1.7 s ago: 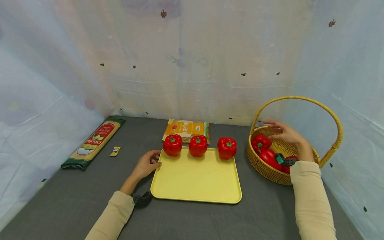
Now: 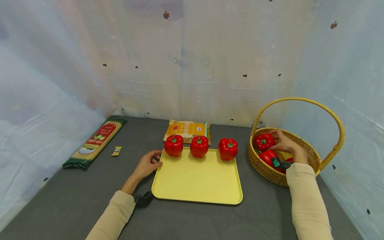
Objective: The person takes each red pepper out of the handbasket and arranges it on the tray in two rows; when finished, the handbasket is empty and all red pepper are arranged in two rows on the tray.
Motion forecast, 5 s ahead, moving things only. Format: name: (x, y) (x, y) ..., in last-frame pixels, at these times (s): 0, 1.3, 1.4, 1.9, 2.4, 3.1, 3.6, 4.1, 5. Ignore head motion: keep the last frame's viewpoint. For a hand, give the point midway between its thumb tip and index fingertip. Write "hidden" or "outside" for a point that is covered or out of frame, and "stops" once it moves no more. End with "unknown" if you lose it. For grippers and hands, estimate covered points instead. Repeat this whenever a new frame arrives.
red bell pepper: (265, 141) (254, 132) (247, 133) (213, 140) (188, 153) (177, 161) (171, 162) stops
right hand: (268, 141) (258, 133) (250, 134) (215, 141) (190, 154) (178, 161) (171, 162) (170, 163) (174, 161)

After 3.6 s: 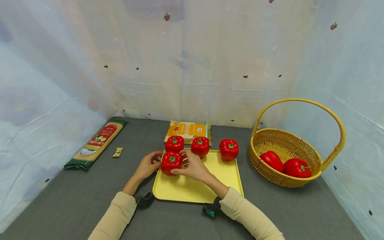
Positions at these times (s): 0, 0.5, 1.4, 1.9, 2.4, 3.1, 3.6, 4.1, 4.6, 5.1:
right hand: (172, 163) (171, 164) (175, 162) (199, 155) (228, 152) (261, 142) (265, 143) (263, 148) (263, 152) (266, 143)

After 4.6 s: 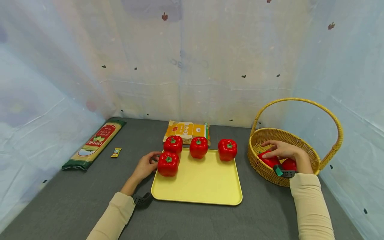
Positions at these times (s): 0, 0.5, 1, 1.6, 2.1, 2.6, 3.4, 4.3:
red bell pepper: (269, 159) (266, 154) (268, 140) (255, 137) (226, 148) (210, 158) (205, 165) (201, 165)
right hand: (261, 151) (264, 142) (269, 131) (255, 130) (225, 143) (206, 153) (200, 161) (200, 164)

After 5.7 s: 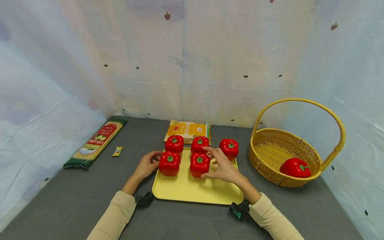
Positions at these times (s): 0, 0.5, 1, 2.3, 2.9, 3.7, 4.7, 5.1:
red bell pepper: (295, 169) (295, 169) (295, 169) (295, 169) (295, 169) (293, 168) (285, 160) (281, 148)
right hand: (200, 163) (208, 157) (229, 148) (285, 140) (285, 148) (281, 161) (281, 153) (279, 141)

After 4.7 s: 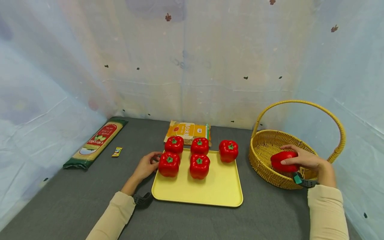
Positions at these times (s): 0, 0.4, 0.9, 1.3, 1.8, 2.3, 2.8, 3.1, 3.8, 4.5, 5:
red bell pepper: (285, 162) (280, 149) (267, 145) (254, 150) (241, 156) (234, 163) (232, 166) (232, 166) stops
right hand: (281, 154) (279, 142) (264, 142) (249, 149) (237, 155) (229, 161) (225, 165) stops

